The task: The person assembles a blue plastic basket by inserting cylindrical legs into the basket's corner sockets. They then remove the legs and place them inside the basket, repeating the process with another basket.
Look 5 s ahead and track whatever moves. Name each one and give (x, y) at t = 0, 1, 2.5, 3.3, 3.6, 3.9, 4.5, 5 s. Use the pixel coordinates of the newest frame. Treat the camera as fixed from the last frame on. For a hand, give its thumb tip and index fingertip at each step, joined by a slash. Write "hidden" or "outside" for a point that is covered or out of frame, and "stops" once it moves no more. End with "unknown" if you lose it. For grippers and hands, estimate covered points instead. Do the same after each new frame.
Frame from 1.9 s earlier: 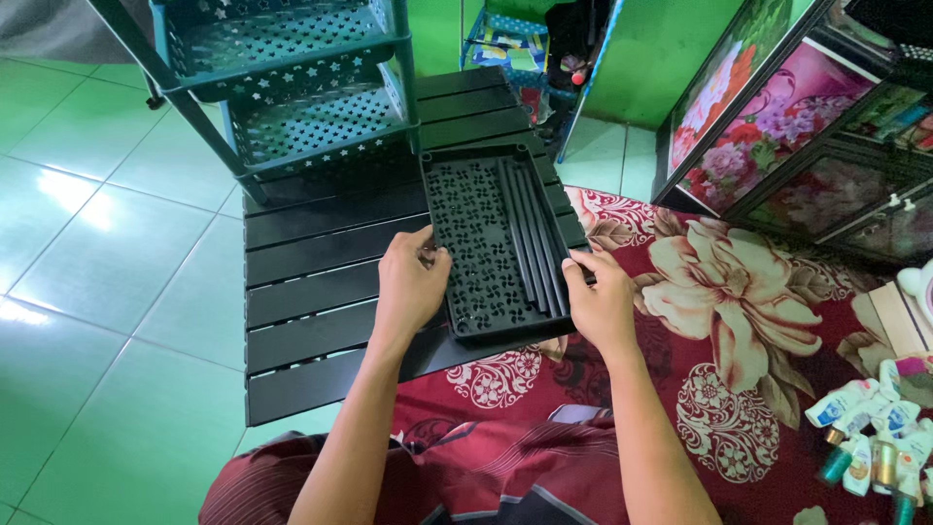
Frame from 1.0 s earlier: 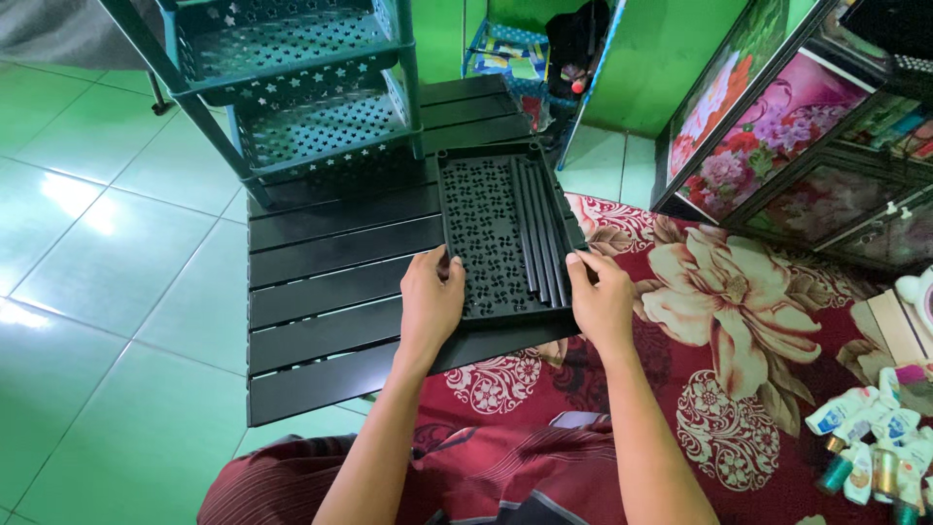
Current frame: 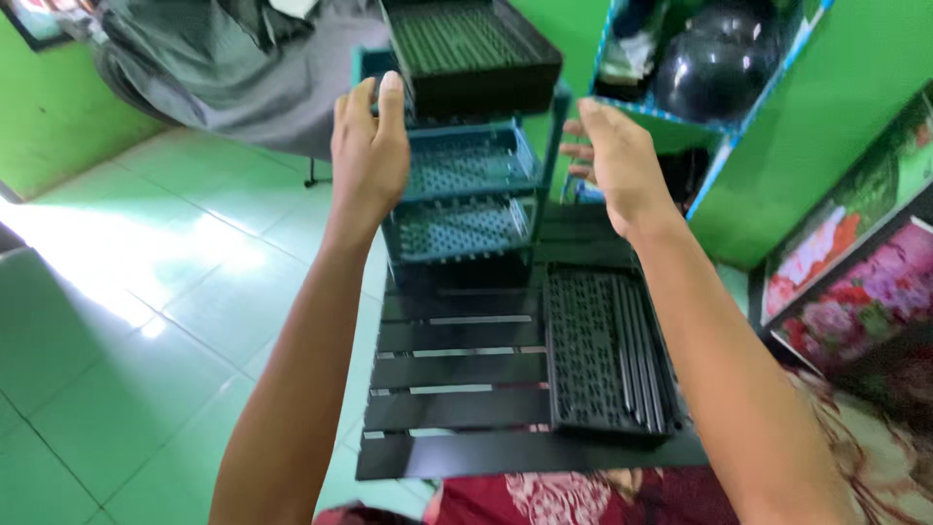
black perforated tray with rods: (605, 350) (605, 350) (605, 350) (605, 350) (616, 444) (615, 443) (606, 342) (587, 328)
black perforated tray: (464, 44) (537, 25) (608, 332) (612, 349) (614, 352) (613, 350) (599, 270) (587, 258)
left hand: (391, 84)/(379, 83) (477, 50)/(462, 39) (562, 384)/(555, 354) (564, 408)/(553, 376) (566, 421)/(551, 387) (566, 419)/(549, 387) (565, 321)/(549, 306) (494, 299)/(476, 275)
right hand: (590, 109)/(575, 111) (639, 72)/(619, 87) (671, 403)/(668, 383) (682, 425)/(679, 404) (684, 430)/(676, 414) (684, 428)/(674, 415) (660, 324)/(649, 323) (614, 278)/(624, 263)

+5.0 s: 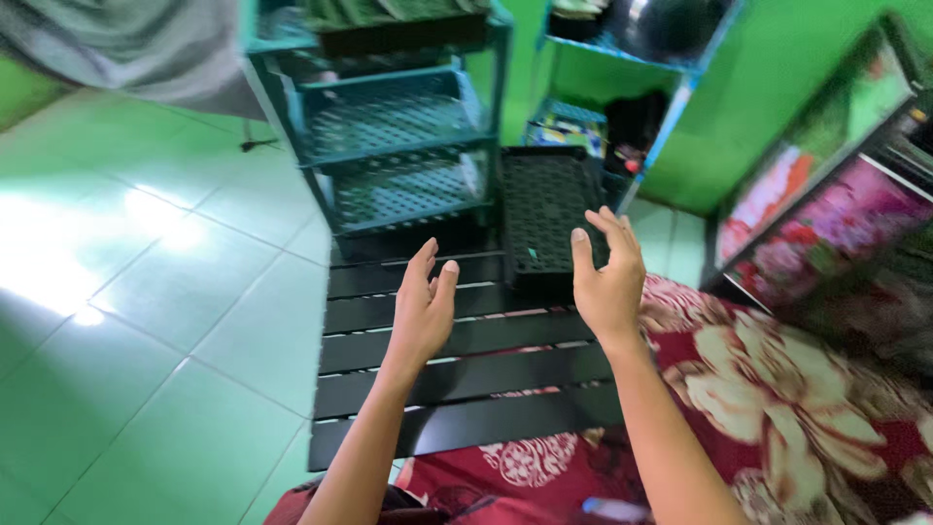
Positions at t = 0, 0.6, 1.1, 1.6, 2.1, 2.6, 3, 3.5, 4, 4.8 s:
black perforated tray with rods: (397, 20) outside outside (641, 122) (659, 237) (605, 225) (589, 200) (582, 204) (584, 202) (574, 156)
left hand: (450, 264)/(431, 238) (325, 16)/(309, 22) (346, 19)/(376, 34) (523, 207)/(516, 166) (566, 289)/(560, 253) (537, 282)/(527, 253) (534, 256)/(524, 235) (530, 259)/(516, 241) (526, 264)/(513, 246) (531, 216)/(515, 205)
right hand: (578, 234)/(589, 216) (526, 9)/(521, 7) (538, 11)/(511, 25) (764, 233)/(720, 223) (735, 316)/(706, 305) (668, 292)/(650, 282) (651, 260)/(636, 256) (637, 263)/(634, 253) (641, 272)/(623, 269) (632, 210)/(612, 217)

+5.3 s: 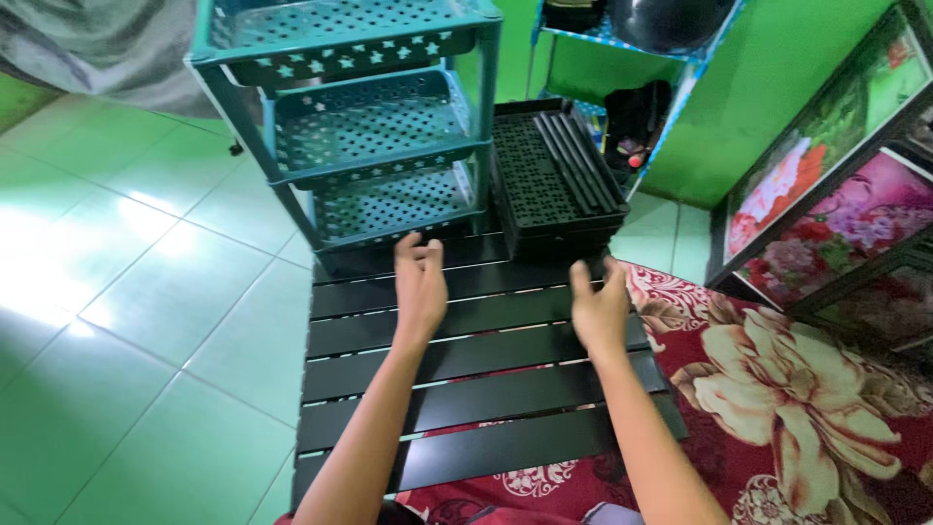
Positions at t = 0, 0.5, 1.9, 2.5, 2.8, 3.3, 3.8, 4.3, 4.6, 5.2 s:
teal three-tier plastic rack: (372, 128) (372, 128) (386, 170) (383, 169) (387, 176) (385, 170) (387, 171) (382, 169) (379, 168) (388, 160)
left hand: (436, 245)/(420, 233) (414, 237)/(409, 221) (499, 251)/(470, 195) (484, 244)/(477, 225) (490, 246)/(476, 221) (486, 241)/(475, 196) (495, 244)/(475, 232) (490, 255)/(472, 228) (493, 248)/(473, 231) (459, 265)/(447, 240)
right hand: (578, 266)/(608, 257) (532, 302)/(562, 278) (446, 162)/(470, 171) (461, 151)/(470, 166) (459, 166)/(469, 175) (440, 174)/(470, 185) (451, 169)/(468, 188) (459, 140)/(457, 154) (449, 158)/(464, 178) (547, 161)/(572, 130)

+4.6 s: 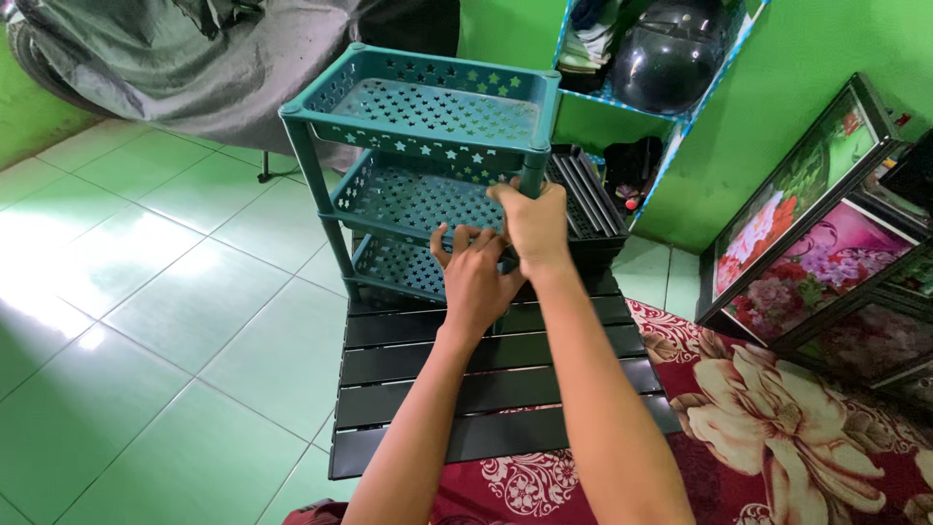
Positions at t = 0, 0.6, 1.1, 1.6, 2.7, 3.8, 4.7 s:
teal three-tier plastic rack: (426, 197) (438, 189) (438, 188) (446, 191) (444, 188) (442, 183) (447, 189)
left hand: (524, 262)/(508, 248) (497, 273)/(488, 254) (457, 256)/(398, 232) (524, 248)/(499, 212) (509, 231)/(494, 207) (519, 159)/(538, 105) (422, 241)/(399, 209)
right hand: (493, 189)/(505, 204) (568, 195)/(587, 173) (521, 165)/(531, 163) (506, 172)/(517, 174) (508, 188)/(526, 184) (518, 193)/(520, 173) (523, 182)/(518, 169)

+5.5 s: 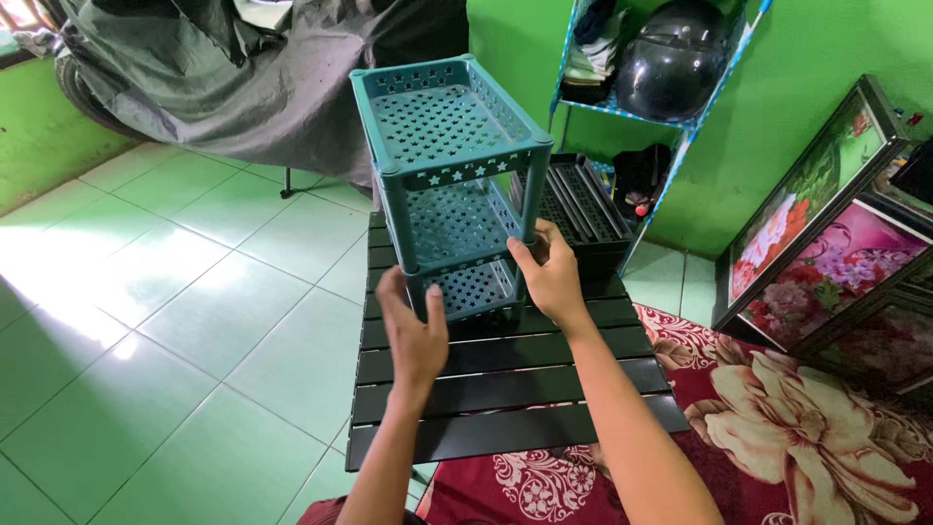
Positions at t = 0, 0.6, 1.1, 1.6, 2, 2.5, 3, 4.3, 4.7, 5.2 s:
teal three-tier plastic rack: (452, 209) (435, 219) (434, 230) (427, 227) (408, 228) (407, 233) (462, 249) (473, 258) (482, 255) (470, 252)
left hand: (431, 287)/(399, 263) (402, 306)/(370, 293) (505, 304)/(465, 279) (488, 312)/(460, 287) (427, 335)/(413, 304) (395, 342)/(395, 309) (401, 317)/(408, 307) (584, 302)/(579, 276) (586, 301)/(581, 283) (577, 300)/(572, 276)
right hand: (512, 242)/(519, 228) (486, 297)/(496, 256) (530, 305)/(526, 291) (566, 334)/(571, 325) (544, 296)/(552, 282) (504, 234)/(508, 223) (561, 302)/(569, 284) (589, 239)/(587, 238) (589, 238)/(588, 244) (583, 242)/(577, 243)

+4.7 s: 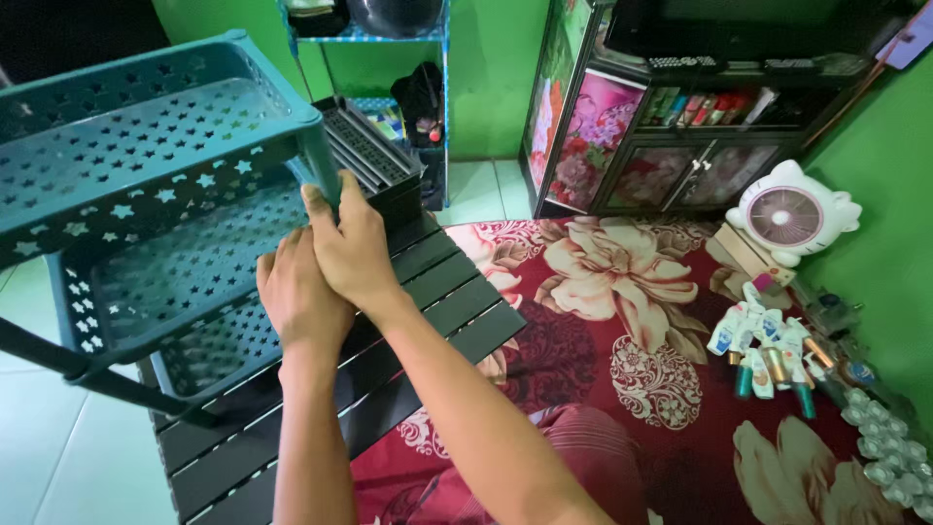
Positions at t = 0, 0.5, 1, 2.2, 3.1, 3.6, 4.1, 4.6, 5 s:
teal three-tier plastic rack: (189, 255) (169, 259) (175, 262) (175, 261) (176, 263) (170, 272) (163, 272) (161, 273) (172, 261)
left hand: (347, 253)/(334, 237) (328, 259)/(317, 235) (332, 261)/(325, 237) (327, 264)/(316, 249) (322, 267)/(316, 251) (321, 272)/(316, 255) (330, 269)/(319, 250) (319, 267)/(316, 251) (320, 265)/(315, 242)
right hand: (307, 189)/(320, 194) (302, 196)/(305, 198) (257, 165)/(265, 161) (283, 204)/(294, 185) (278, 189)/(301, 202) (278, 185)/(303, 203) (288, 195)/(303, 201) (278, 194)/(296, 181) (278, 182)/(294, 192)

